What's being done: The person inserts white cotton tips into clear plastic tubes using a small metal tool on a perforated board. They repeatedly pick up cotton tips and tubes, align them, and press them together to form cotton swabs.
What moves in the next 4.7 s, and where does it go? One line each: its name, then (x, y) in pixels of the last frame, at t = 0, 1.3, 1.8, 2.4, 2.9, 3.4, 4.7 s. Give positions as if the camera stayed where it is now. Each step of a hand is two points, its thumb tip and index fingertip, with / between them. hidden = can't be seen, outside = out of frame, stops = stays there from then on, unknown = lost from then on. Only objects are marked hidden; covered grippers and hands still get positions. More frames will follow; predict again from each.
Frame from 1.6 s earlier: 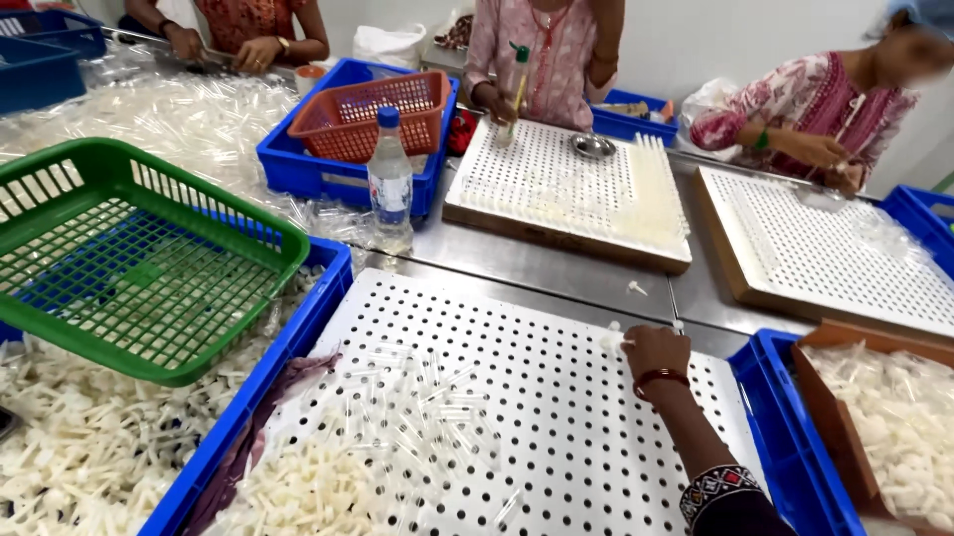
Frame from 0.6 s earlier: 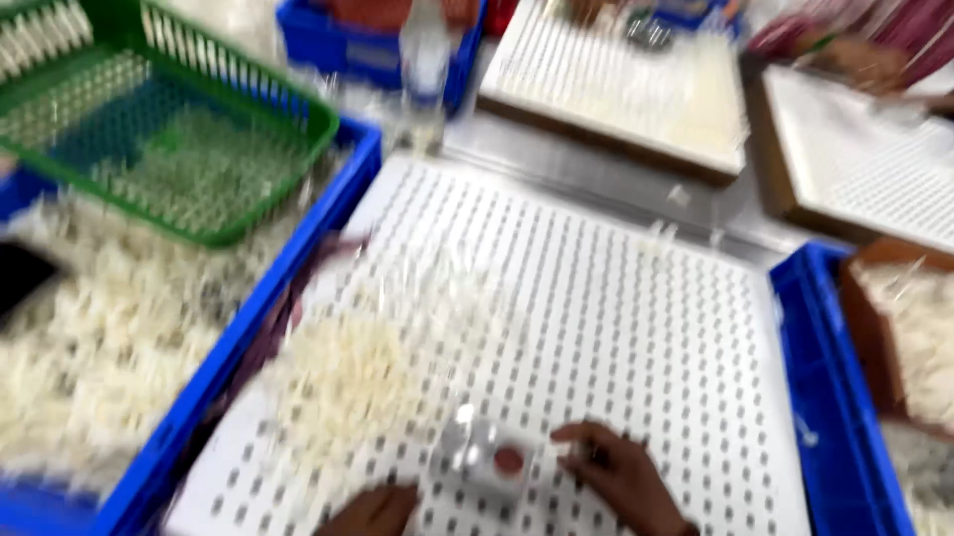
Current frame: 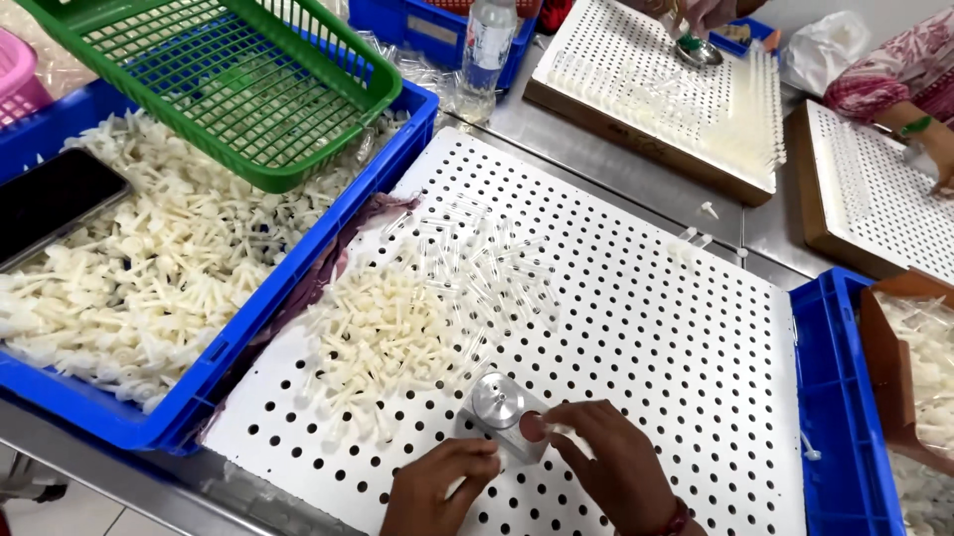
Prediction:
clear plastic tube: (555, 427) (725, 241) hidden hidden hidden hidden hidden
clear plastic tube: hidden hidden (583, 287) (555, 426) (562, 425) (521, 392) hidden
left hand: (485, 474)/(490, 463) (400, 410)/(405, 393) (394, 431)/(383, 431) (421, 489)/(437, 470) (500, 452)/(502, 432) (491, 389)/(481, 387) (441, 489)/(455, 466)
right hand: (553, 442)/(552, 415) (724, 244)/(733, 247) (573, 288)/(572, 279) (563, 443)/(551, 411) (563, 435)/(554, 418) (560, 385)/(547, 375) (544, 431)/(536, 401)

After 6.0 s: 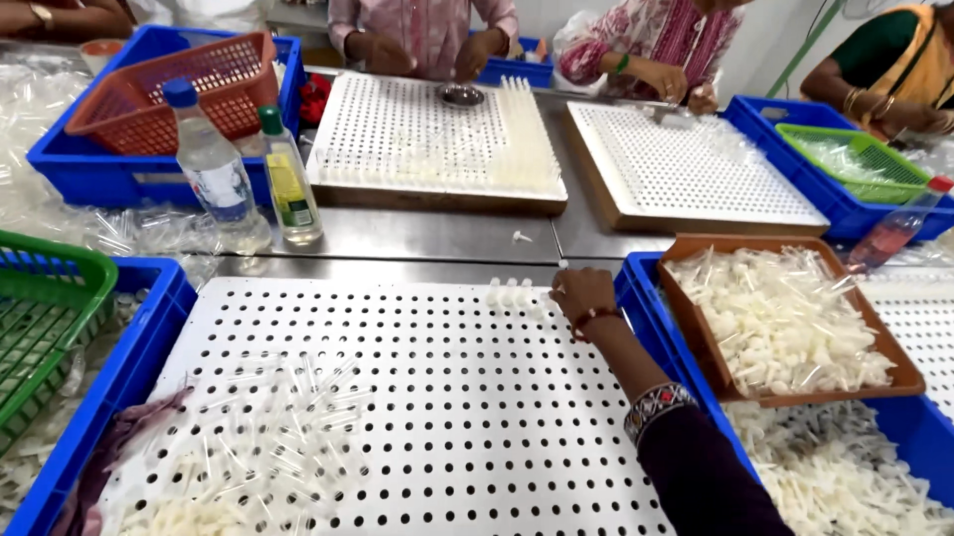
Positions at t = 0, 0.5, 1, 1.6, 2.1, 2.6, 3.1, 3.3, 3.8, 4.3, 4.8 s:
pile of clear plastic tubes: (283, 424) (283, 424) (283, 424) (279, 442) (352, 474) (345, 496) stops
clear plastic tube: hidden hidden hidden hidden hidden (457, 448) outside outside outside outside (589, 301)
right hand: (552, 296)/(559, 293) (539, 302)/(542, 293) (540, 290)/(546, 277) (271, 421)/(267, 388) (340, 418)/(339, 402) (472, 444)/(474, 428) outside outside outside outside (568, 316)/(567, 307)

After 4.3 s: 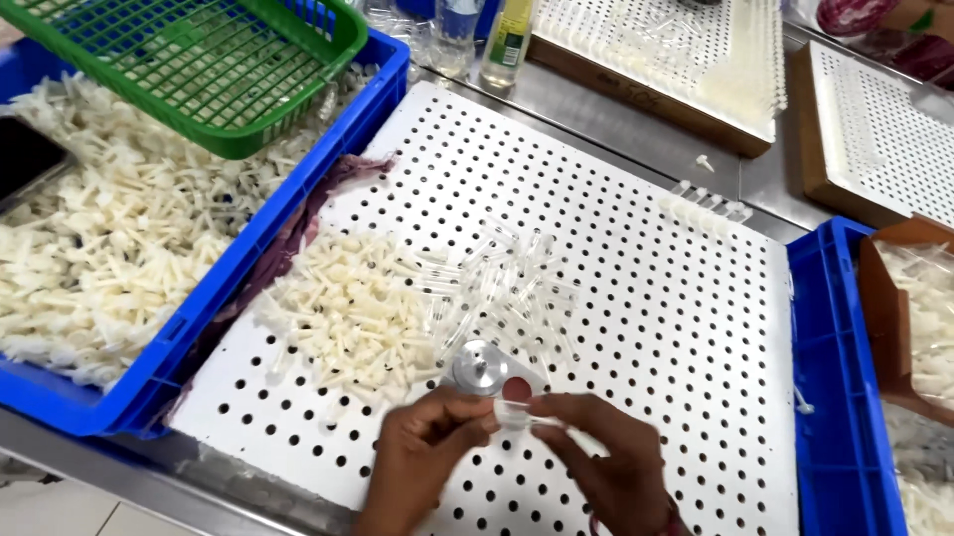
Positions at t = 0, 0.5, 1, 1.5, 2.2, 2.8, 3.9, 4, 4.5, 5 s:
clear plastic tube: (522, 412) (745, 223) hidden hidden hidden hidden hidden hidden hidden hidden
clear plastic tube: hidden hidden hidden (576, 334) (516, 393) (676, 249) hidden hidden hidden hidden
clear plastic tube: hidden hidden hidden hidden hidden hidden (504, 387) (505, 387) (507, 414) (758, 231)
white tip: hidden hidden hidden hidden (458, 417) (655, 254) hidden hidden hidden hidden
left hand: (482, 422)/(487, 404) (368, 411)/(372, 386) (364, 418)/(351, 412) (394, 462)/(402, 432) (461, 431)/(466, 411) (401, 376)/(401, 339) (423, 477)/(428, 465) (436, 473)/(441, 461) (472, 415)/(481, 402) (353, 400)/(359, 372)
right hand: (542, 423)/(535, 399) (715, 231)/(716, 222) (704, 200)/(709, 187) (575, 345)/(575, 300) (525, 407)/(519, 380) (675, 259)/(669, 244) (514, 405)/(501, 372) (515, 405)/(502, 370) (522, 421)/(519, 400) (755, 231)/(762, 227)

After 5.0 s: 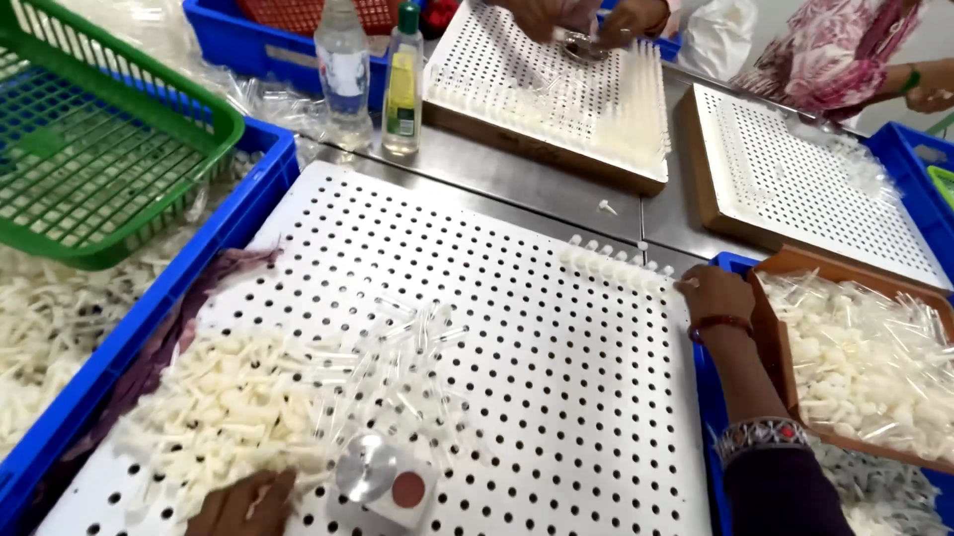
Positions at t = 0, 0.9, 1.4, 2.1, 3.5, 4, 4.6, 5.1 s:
clear plastic tube: hidden (494, 442) (433, 482) (414, 518) (572, 271) hidden hidden hidden
left hand: (282, 510)/(288, 477) outside/(316, 509) outside outside/(385, 516) unknown
right hand: (675, 287)/(681, 282) (497, 457)/(487, 421) (444, 495)/(438, 461) (442, 516)/(434, 496) (566, 277)/(571, 277) (615, 293)/(648, 255) (562, 312)/(616, 279) (480, 385)/(482, 379)

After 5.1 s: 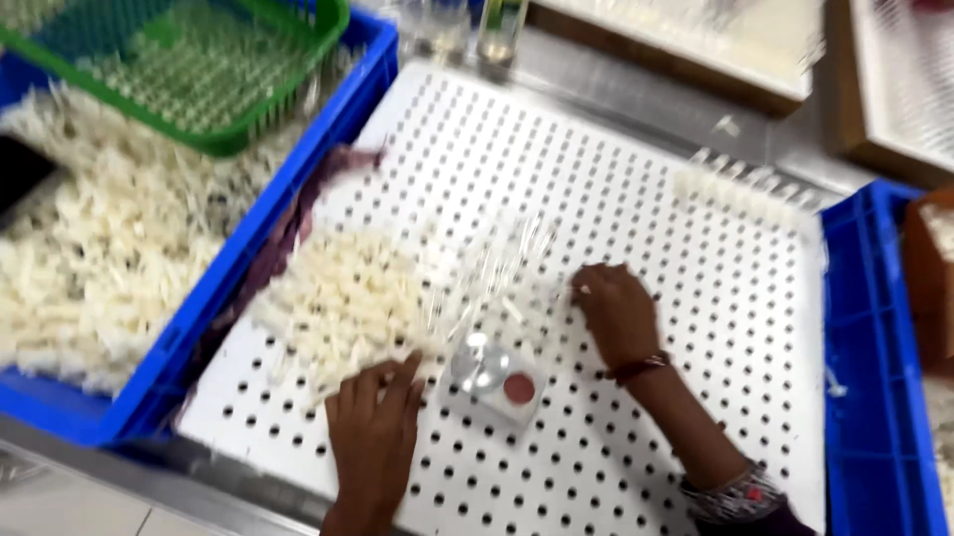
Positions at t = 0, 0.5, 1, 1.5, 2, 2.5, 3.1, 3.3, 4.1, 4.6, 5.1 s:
clear plastic tube: (574, 289) (583, 396) (538, 398) (552, 433) (684, 217) hidden hidden hidden hidden hidden hidden
clear plastic tube: hidden hidden hidden hidden hidden hidden (550, 395) (529, 406) (533, 436) (727, 203) hidden
white tip: hidden (441, 408) (470, 450) (521, 439) (669, 222) hidden hidden hidden hidden hidden hidden
left hand: (418, 387)/(416, 354) (427, 436)/(446, 407) (472, 467)/(480, 449) (513, 448)/(525, 424) (445, 391)/(445, 356) (434, 392)/(428, 363) (413, 477)/(427, 453) (437, 480)/(449, 456) (494, 464)/(509, 438) (429, 389)/(420, 360) (437, 390)/(448, 351)
right hand: (575, 295)/(578, 289) (586, 416)/(588, 377) (554, 420)/(542, 388) (560, 446)/(560, 417) (695, 228)/(697, 236) (686, 188)/(691, 184) (561, 407)/(554, 376) (538, 422)/(517, 390) (549, 441)/(542, 421) (716, 210)/(736, 198) (568, 312)/(570, 299)

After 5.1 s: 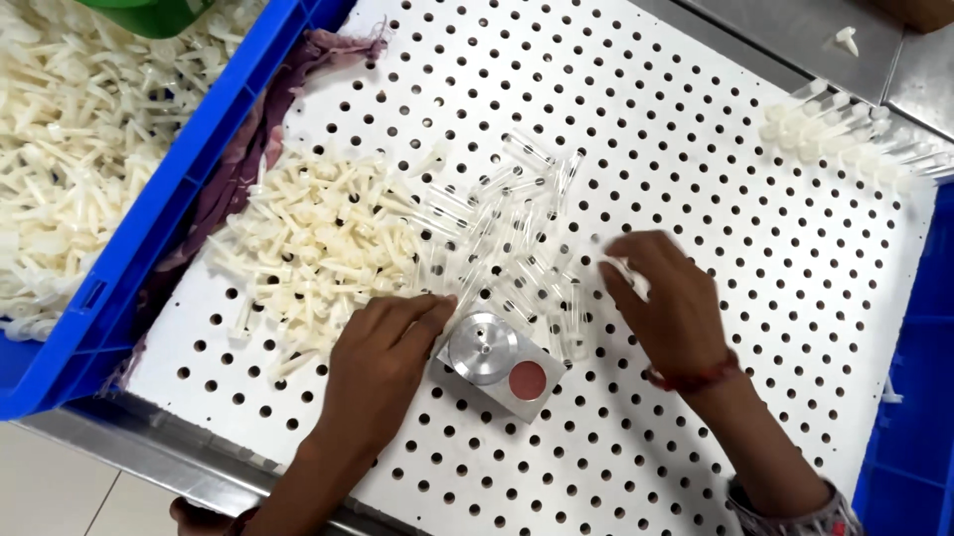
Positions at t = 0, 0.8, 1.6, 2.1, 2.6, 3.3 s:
clear plastic tube: (619, 266) (544, 382) (616, 274) (863, 148) hidden hidden
clear plastic tube: hidden hidden hidden hidden (621, 302) (537, 405)
white tip: hidden (473, 408) (590, 275) hidden hidden hidden
left hand: (430, 342)/(449, 300) (463, 426)/(469, 406) (420, 364)/(441, 330) (400, 286)/(398, 260) (394, 336)/(382, 314) (457, 438)/(464, 416)
right hand: (606, 270)/(613, 254) (546, 409)/(546, 365) (639, 287)/(638, 262) (838, 157)/(861, 142) (611, 314)/(609, 281) (536, 425)/(538, 387)

